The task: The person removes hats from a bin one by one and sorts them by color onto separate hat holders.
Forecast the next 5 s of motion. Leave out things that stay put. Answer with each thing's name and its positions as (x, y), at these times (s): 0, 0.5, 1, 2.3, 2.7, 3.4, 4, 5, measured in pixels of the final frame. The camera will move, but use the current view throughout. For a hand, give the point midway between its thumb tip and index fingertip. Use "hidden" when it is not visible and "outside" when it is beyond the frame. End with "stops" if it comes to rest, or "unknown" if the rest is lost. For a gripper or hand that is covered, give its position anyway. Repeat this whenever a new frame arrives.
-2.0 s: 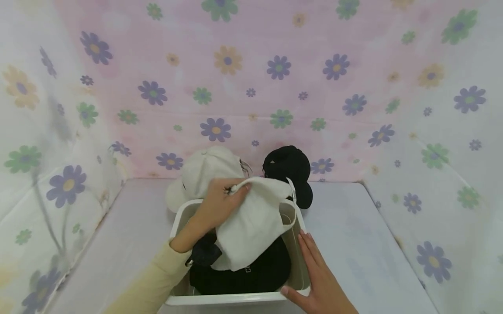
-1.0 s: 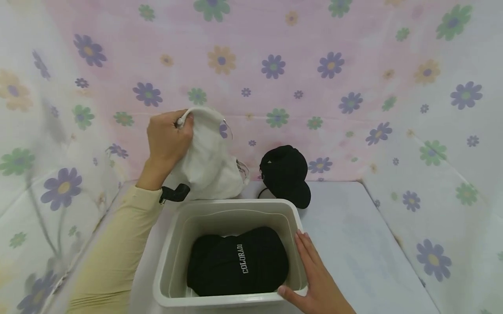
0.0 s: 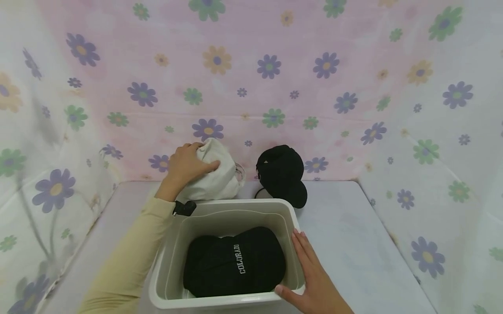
white baseball cap: (211, 170) (201, 171) (201, 171) (196, 172) (198, 170) (198, 174) stops
left hand: (205, 153) (175, 146) (152, 185) (157, 188) (159, 180) (161, 185) stops
right hand: (277, 257) (277, 257) (277, 257) (220, 158) (216, 156) (209, 163) (211, 171) (211, 171)

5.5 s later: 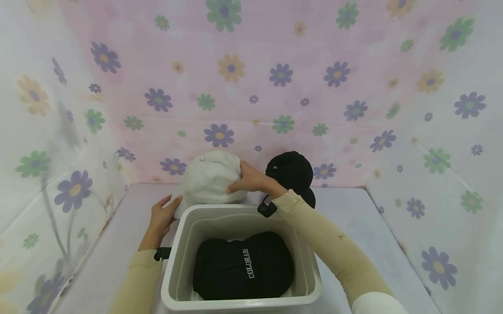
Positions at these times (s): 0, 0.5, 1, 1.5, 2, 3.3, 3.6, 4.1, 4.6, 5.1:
left hand: (171, 196) (158, 217) (170, 228) (200, 249) (196, 244) stops
right hand: (224, 177) (235, 178) (231, 231) (229, 265) (224, 274) (210, 277) (208, 292) (215, 287) (213, 278) (216, 286)

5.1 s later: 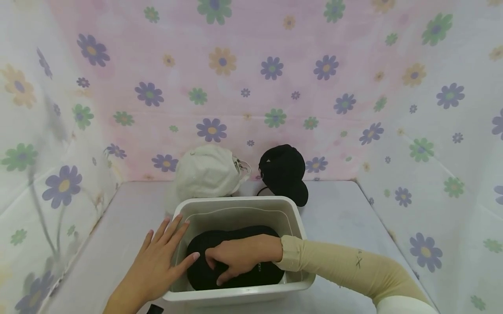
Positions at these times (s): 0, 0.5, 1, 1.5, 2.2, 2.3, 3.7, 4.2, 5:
black cap with COLORADO lettering: (236, 260) (234, 260) (235, 260) (236, 254) (239, 249) (240, 248) (287, 160) (289, 133) (278, 164)
right hand: (211, 278) (211, 278) (219, 264) (231, 249) (239, 238) (240, 234) (300, 141) (300, 117) (270, 150)

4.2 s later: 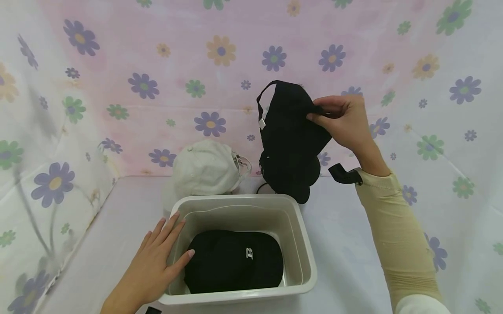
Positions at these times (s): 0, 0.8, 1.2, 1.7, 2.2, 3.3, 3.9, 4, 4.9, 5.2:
black cap with COLORADO lettering: (292, 131) (279, 162) (282, 162) (286, 163) (286, 164) (287, 167) stops
right hand: (304, 112) (271, 147) (277, 143) (281, 140) (278, 144) (291, 147) (316, 173) (313, 177) (321, 185) (318, 186)

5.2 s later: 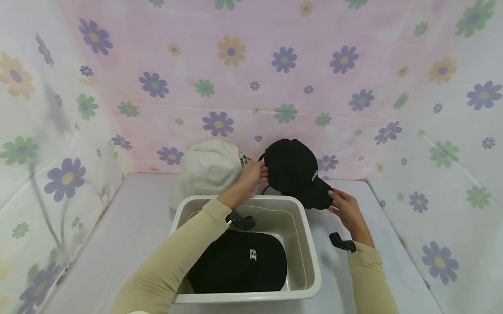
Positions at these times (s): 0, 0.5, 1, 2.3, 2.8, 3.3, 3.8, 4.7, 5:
left hand: (260, 163) (264, 159) (261, 154) (256, 150) (259, 157) (258, 150) (255, 156) (256, 162) (258, 163)
right hand: (325, 189) (330, 178) (333, 170) (328, 168) (329, 168) (326, 169) (321, 178) (316, 184) (323, 179)

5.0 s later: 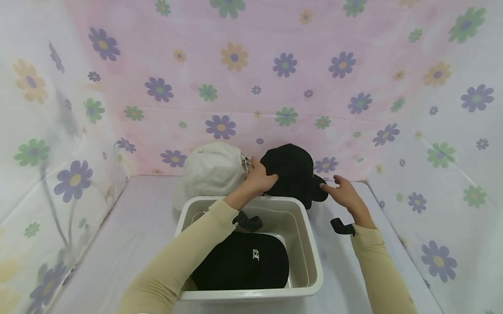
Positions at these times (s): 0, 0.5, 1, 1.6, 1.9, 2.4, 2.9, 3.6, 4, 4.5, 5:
black cap with white letter logo: (240, 262) (240, 262) (240, 262) (240, 262) (240, 262) (242, 262) (242, 262) (240, 261) (242, 251) (251, 232) (278, 172)
left hand: (260, 164) (255, 179) (199, 224) (194, 232) (193, 232) unknown
right hand: (323, 180) (301, 189) (248, 228) (222, 265) (224, 268) (218, 268) (218, 270) (228, 252) (242, 239) (253, 211) (287, 146)

